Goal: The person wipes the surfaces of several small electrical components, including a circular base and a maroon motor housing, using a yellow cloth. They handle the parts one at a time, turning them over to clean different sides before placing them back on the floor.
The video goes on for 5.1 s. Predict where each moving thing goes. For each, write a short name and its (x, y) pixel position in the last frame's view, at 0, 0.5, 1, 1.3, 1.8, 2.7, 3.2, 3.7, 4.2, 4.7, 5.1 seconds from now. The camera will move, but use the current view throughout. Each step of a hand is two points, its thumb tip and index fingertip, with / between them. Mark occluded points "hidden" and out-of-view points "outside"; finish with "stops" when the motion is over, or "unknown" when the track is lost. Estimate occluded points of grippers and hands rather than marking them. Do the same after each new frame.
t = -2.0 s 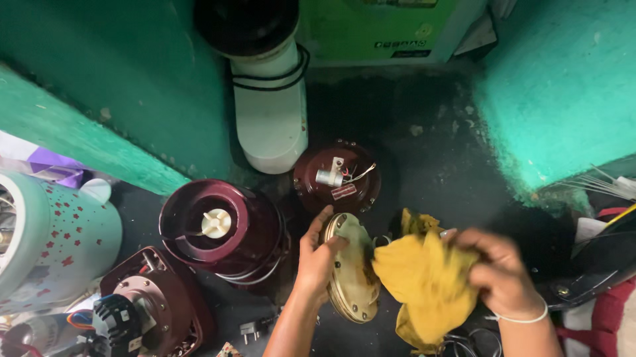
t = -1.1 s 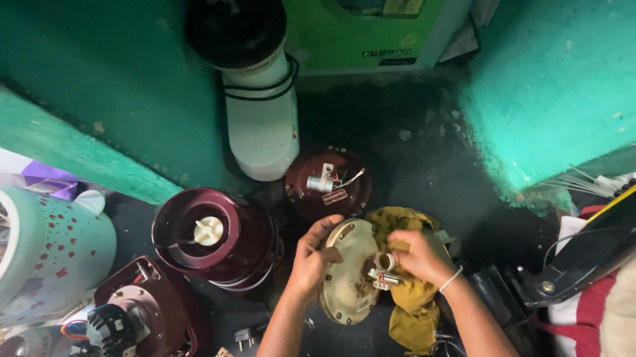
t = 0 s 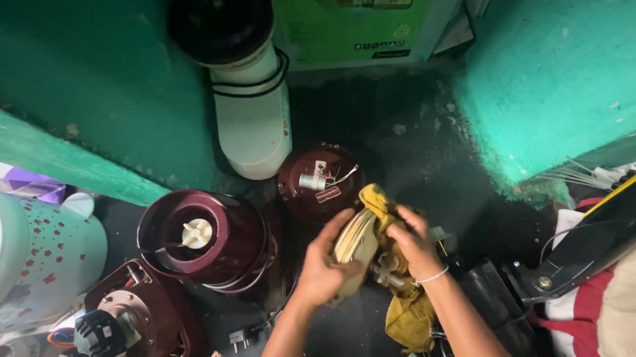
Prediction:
cream circular fan motor: (354, 257) (355, 260) (352, 260) (354, 259) (347, 260) (340, 248) (341, 257) (350, 259) (349, 257) (347, 246) (358, 236)
yellow cloth: (402, 278) (398, 273) (398, 274) (398, 274) (397, 277) (402, 284) (396, 289) (406, 276) (405, 294) (399, 284) (402, 275)
left hand: (359, 266)/(351, 212) (361, 267)/(349, 210) (358, 266)/(350, 209) (359, 266)/(352, 209) (356, 257)/(342, 207) (334, 236)/(324, 207) (340, 242)/(327, 207) (356, 253)/(349, 214) (347, 241)/(334, 211) (353, 243)/(336, 207) (361, 257)/(347, 202)
right hand: (386, 228)/(381, 213) (390, 239)/(387, 221) (387, 233)/(384, 223) (385, 231)/(383, 217) (384, 236)/(379, 222) (334, 280)/(343, 245) (400, 314)/(380, 304) (401, 233)/(405, 217) (383, 263)/(389, 233) (392, 238)/(388, 220) (384, 249)/(380, 229)

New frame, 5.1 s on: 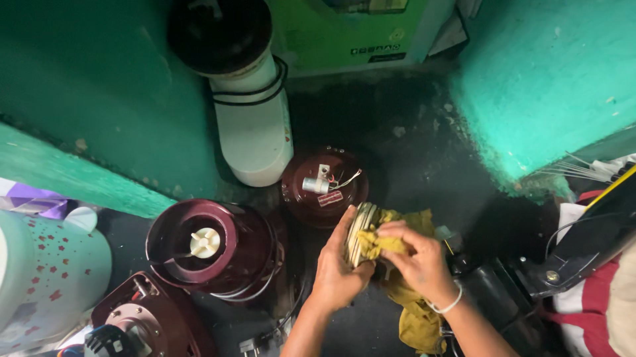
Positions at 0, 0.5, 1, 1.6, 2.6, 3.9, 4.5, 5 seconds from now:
cream circular fan motor: (362, 243) (360, 246) (360, 250) (356, 254) stops
yellow cloth: (407, 281) (409, 284) (406, 292) (406, 289) (404, 291) (407, 285) (405, 300) (404, 300)
left hand: (367, 265)/(350, 209) (367, 263)/(351, 209) (365, 266)/(349, 211) (371, 247)/(347, 212) (356, 237)/(348, 211) (355, 234)/(348, 211) (363, 244)/(343, 209) (359, 257)/(349, 211)
right hand: (388, 255)/(384, 235) (385, 249)/(381, 232) (389, 233)/(385, 219) (391, 240)/(379, 221) (387, 240)/(383, 226) (380, 249)/(374, 236) (384, 247)/(378, 249) (386, 245)/(379, 241)

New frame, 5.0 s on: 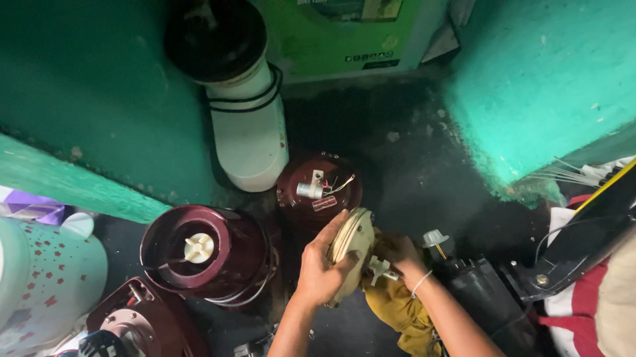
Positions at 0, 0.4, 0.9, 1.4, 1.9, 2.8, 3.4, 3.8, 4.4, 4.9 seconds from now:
cream circular fan motor: (351, 255) (346, 255) (345, 252) (342, 255) (338, 252) (355, 277) (345, 270) (343, 273) (355, 269) (352, 286)
yellow cloth: (399, 301) (395, 293) (394, 290) (392, 286) (396, 295) (383, 273) (380, 283) (360, 276) (370, 275) (387, 276)
left hand: (353, 257)/(343, 212) (351, 258)/(342, 212) (346, 255)/(339, 211) (342, 256)/(337, 212) (335, 246)/(327, 205) (372, 299)/(364, 247) (344, 240)/(311, 213) (332, 234)/(347, 221) (347, 235)/(339, 215) (379, 293)/(350, 228)
right hand: (381, 247)/(375, 242) (381, 233)/(379, 225) (378, 233)/(375, 226) (385, 226)/(384, 212) (382, 303)/(372, 261) (378, 267)/(380, 244) (382, 247)/(387, 233) (355, 254)/(361, 237) (361, 261)/(372, 239) (376, 230)/(378, 222)

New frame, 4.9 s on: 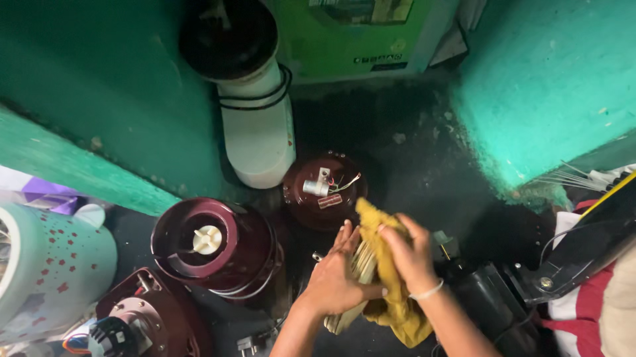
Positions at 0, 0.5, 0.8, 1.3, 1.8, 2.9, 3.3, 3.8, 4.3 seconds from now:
cream circular fan motor: (356, 283) (361, 281) (371, 275) (371, 265) (369, 269) (357, 264) (376, 259) (369, 263) hidden
yellow cloth: (392, 275) (397, 267) (400, 267) (392, 249) (390, 251) (379, 244) (409, 248) (385, 245) (380, 251)
left hand: (382, 291)/(356, 225) (378, 292)/(364, 236) (375, 293)/(372, 240) (381, 274)/(381, 251) (379, 285)/(370, 238) (382, 271)/(376, 246) (379, 273)/(373, 229) (386, 284)/(377, 244) (391, 280)/(387, 255)
right hand: (382, 229)/(384, 222) (395, 224)/(386, 224) (403, 220)/(388, 219) (388, 223)/(391, 212) (394, 229)/(393, 222) (371, 237)/(380, 219) (417, 204)/(413, 200) (380, 229)/(384, 215) (361, 261)/(367, 240)

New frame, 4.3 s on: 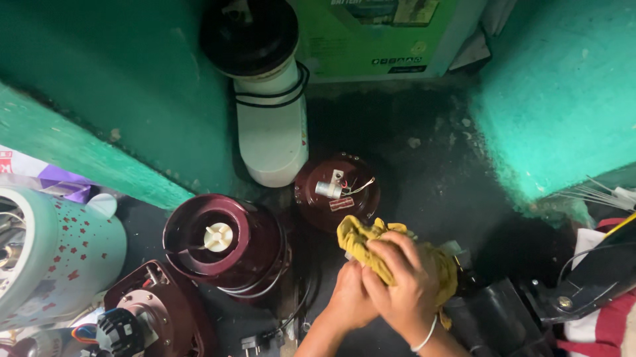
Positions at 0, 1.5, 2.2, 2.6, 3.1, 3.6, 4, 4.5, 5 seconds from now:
cream circular fan motor: hidden (376, 263) (365, 265) (358, 266) (364, 270) (365, 269) (357, 282) (356, 282) (371, 269)
yellow cloth: (388, 258) (394, 253) (378, 255) (402, 275) (394, 271) (393, 267) (385, 262) (385, 260) (400, 268)
left hand: (397, 287)/(393, 261) (392, 285)/(392, 251) (377, 279)/(371, 245) (360, 241)/(355, 221) (356, 240)/(359, 228) (361, 241)/(364, 226) (353, 239)/(361, 240) (348, 236)/(359, 234) (363, 240)/(367, 229)
right hand: (368, 267)/(375, 246) (390, 246)/(400, 232) (361, 263)/(371, 241) (389, 257)/(404, 246) (393, 228)/(400, 220) (394, 227)/(393, 224) (367, 263)/(377, 246) (369, 258)/(380, 246) (408, 224)/(399, 218)

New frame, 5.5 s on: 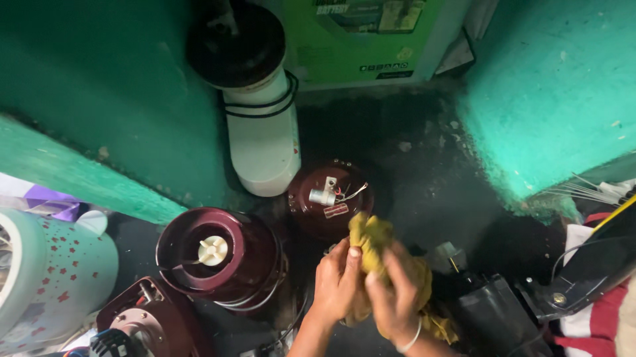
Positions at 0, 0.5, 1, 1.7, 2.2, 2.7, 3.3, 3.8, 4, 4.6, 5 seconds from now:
cream circular fan motor: (359, 283) (362, 277) (364, 286) (362, 285) (345, 284) (349, 284) (332, 283) (331, 285) (333, 288) (339, 286) (348, 274)
yellow cloth: (388, 268) (392, 269) (386, 267) (410, 265) (385, 289) (398, 312) (416, 303) (423, 315) (409, 306) stops
left hand: (356, 247)/(362, 237) (370, 252)/(367, 232) (373, 256)/(372, 253) (366, 253)/(352, 234) (350, 257)/(340, 216) (358, 248)/(348, 223) (338, 254)/(328, 223) (333, 255)/(313, 218) (326, 249)/(304, 225) (332, 248)/(320, 237) (342, 246)/(329, 231)
right hand: (374, 271)/(382, 250) (393, 232)/(393, 233) (377, 251)/(385, 248) (411, 229)/(399, 231) (364, 308)/(369, 286) (421, 328)/(405, 317) (371, 304)/(374, 252) (407, 285)/(418, 281) (370, 325)/(365, 291) (373, 270)/(367, 281) (386, 272)/(376, 282)

